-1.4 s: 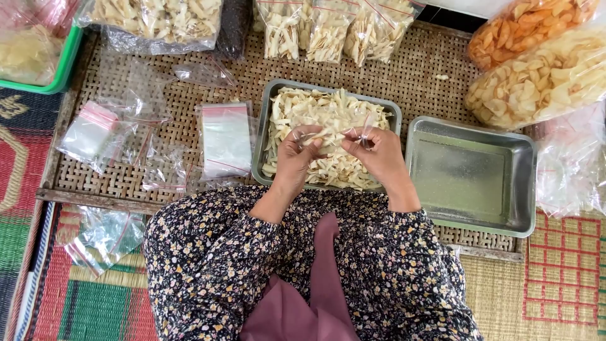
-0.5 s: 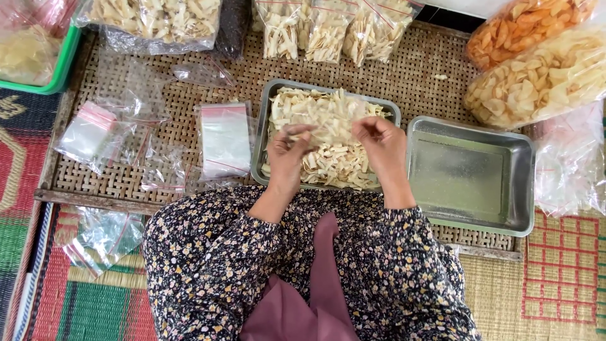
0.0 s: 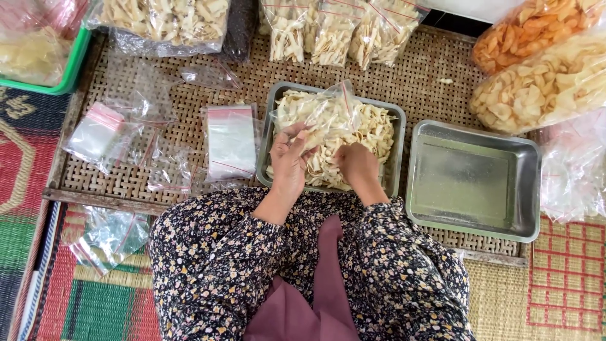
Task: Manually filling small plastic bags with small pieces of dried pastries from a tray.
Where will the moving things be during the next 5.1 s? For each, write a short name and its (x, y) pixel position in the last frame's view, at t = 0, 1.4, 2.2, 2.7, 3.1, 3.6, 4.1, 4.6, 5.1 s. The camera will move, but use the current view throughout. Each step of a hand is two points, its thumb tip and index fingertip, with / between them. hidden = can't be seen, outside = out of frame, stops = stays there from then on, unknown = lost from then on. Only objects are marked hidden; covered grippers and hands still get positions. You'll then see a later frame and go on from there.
small clear zip bag of pastry pieces: (318, 114) (337, 133) (313, 112) (319, 114) (320, 114) (319, 115) (321, 116) (333, 125) (335, 131)
pale dried pastry piece: hidden hidden hidden hidden (368, 134) (374, 122) (380, 119) hidden hidden
left hand: (303, 130)/(302, 128) (319, 135)/(322, 131) (296, 128)/(296, 124) (301, 128)/(301, 121) (302, 129)/(303, 123) (302, 129)/(303, 125) (301, 130)/(302, 126) (310, 133)/(313, 129) (322, 139)/(322, 136)
right hand: (342, 163)/(338, 162) (358, 135)/(362, 128) (363, 143)/(365, 139) (356, 147)/(350, 144) (360, 140)/(362, 131) (383, 124)/(385, 114) (396, 118)/(396, 112) (362, 132)/(363, 125) (347, 145)/(348, 137)

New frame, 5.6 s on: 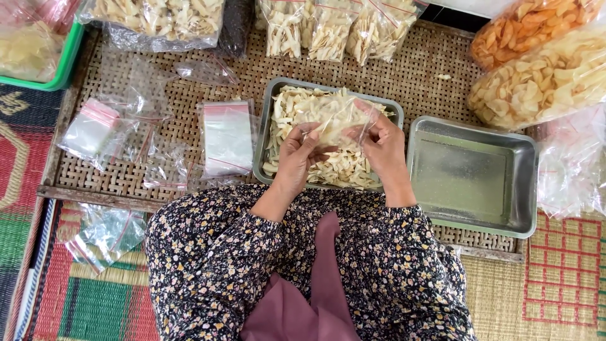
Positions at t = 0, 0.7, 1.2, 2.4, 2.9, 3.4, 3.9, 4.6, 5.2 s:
small clear zip bag of pastry pieces: (334, 121) (309, 106) (314, 109) (338, 131) (341, 132) (339, 127) (333, 125) (311, 112) (312, 112)
left hand: (316, 133)/(319, 127) (288, 127)/(289, 120) (294, 129)/(295, 123) (323, 143)/(323, 137) (327, 148)/(327, 140) (324, 142)/(318, 117) (316, 137)/(316, 129) (296, 128)/(289, 123) (297, 128)/(293, 125)
right hand: (348, 131)/(354, 102) (344, 157)/(348, 149) (367, 123)/(368, 120) (348, 141)/(350, 135) (348, 136)/(349, 133) (348, 135)/(348, 130) (359, 128)/(356, 126) (331, 169)/(331, 150) (346, 152)/(342, 150)

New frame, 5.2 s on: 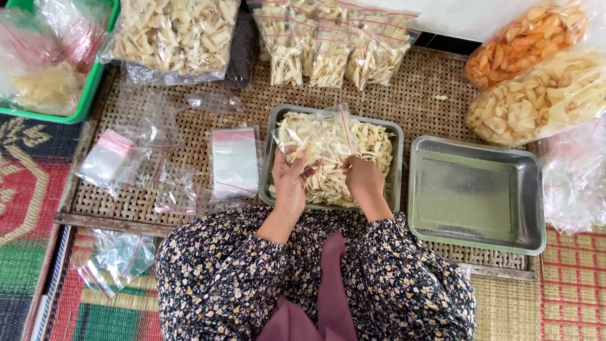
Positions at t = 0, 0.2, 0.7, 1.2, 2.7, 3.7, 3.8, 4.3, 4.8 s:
small clear zip bag of pastry pieces: (315, 136) (317, 136) (324, 138) (333, 142) (340, 151) (341, 152) (342, 151) (344, 150) (345, 156)
left hand: (301, 152)/(297, 149) (301, 152)/(298, 148) (302, 151)/(301, 143) (304, 153)/(307, 146) (323, 161)/(325, 158) (328, 165)/(323, 156) (328, 165)/(325, 156) (327, 166)/(327, 156) (331, 166)/(334, 155)
right hand: (349, 173)/(346, 171) (339, 179)/(338, 170) (344, 167)/(350, 157) (379, 150)/(377, 145) (354, 159)/(353, 142) (354, 157)/(357, 152) (358, 157)/(359, 153) stops

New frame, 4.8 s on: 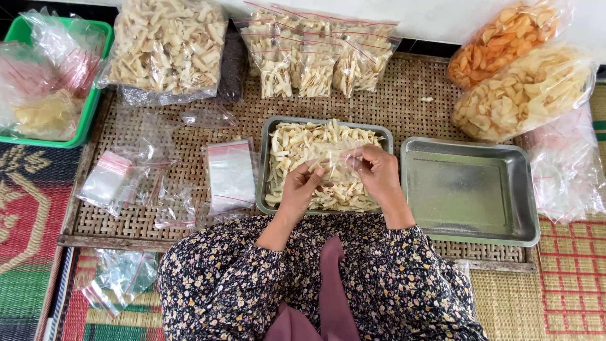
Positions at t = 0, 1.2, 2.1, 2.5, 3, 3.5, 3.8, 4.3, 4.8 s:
small clear zip bag of pastry pieces: (334, 161) (329, 165) (315, 151) (317, 153) (318, 153) (331, 164) stops
left hand: (322, 172)/(324, 160) (319, 170)/(324, 160) (292, 160)/(293, 157) (293, 159)/(295, 149) (292, 158)/(295, 152) (311, 165)/(311, 157) (321, 171)/(317, 159) (319, 173)/(317, 166) (324, 176)/(326, 173)
right hand: (349, 160)/(345, 157) (342, 169)/(338, 150) (319, 200)/(314, 189) (329, 183)/(324, 182) (358, 157)/(355, 152) (348, 164)/(350, 155) (338, 169)/(339, 161) (339, 164)/(342, 157) (337, 171)/(342, 163)

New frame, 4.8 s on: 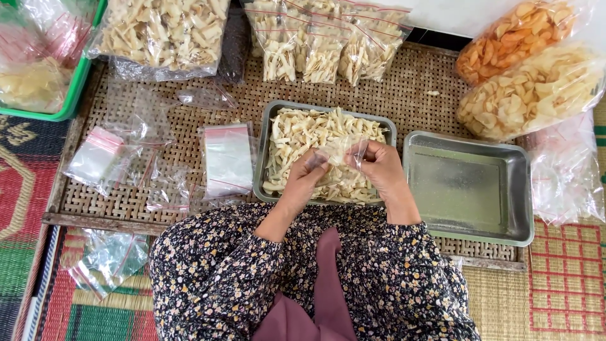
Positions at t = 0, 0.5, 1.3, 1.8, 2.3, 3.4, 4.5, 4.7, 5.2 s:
small clear zip bag of pastry pieces: (340, 155) (338, 158) (338, 156) (339, 154) (337, 145) (320, 137) (338, 152) (340, 151) (341, 157)
left hand: (327, 167)/(329, 163) (321, 156)/(325, 163) (330, 167)/(329, 151) (332, 162)/(324, 152) (320, 154)/(315, 144) (298, 150)/(293, 143) (319, 155)/(317, 146) (324, 158)/(322, 147) (333, 168)/(332, 156)
right hand: (342, 161)/(347, 154) (368, 135)/(347, 140) (339, 158)/(342, 146) (337, 162)/(341, 154) (355, 142)/(348, 138) (335, 173)/(341, 174) (355, 153)/(361, 143) (350, 158)/(357, 148) (345, 156)/(349, 149)

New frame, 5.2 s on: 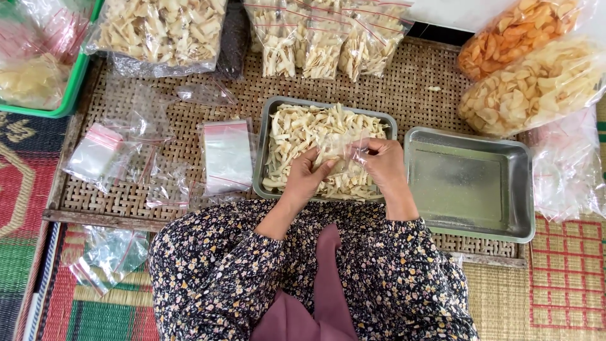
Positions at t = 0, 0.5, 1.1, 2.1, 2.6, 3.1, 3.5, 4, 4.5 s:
small clear zip bag of pastry pieces: (341, 153) (301, 128) (311, 131) (328, 141) (345, 147) (311, 124) (307, 123) stops
left hand: (333, 164)/(332, 152) (287, 146)/(287, 139) (292, 143)/(291, 142) (308, 146)/(309, 144) (319, 154)/(318, 139) (289, 144)/(286, 146) (285, 143)/(283, 146) stops
right hand: (345, 152)/(349, 145) (347, 179)/(352, 177) (352, 149)/(354, 142) (361, 150)/(368, 146) (366, 138)/(384, 135) (317, 171)/(336, 152) (321, 175)/(319, 155) (341, 151)/(358, 125) (335, 163)/(334, 149)

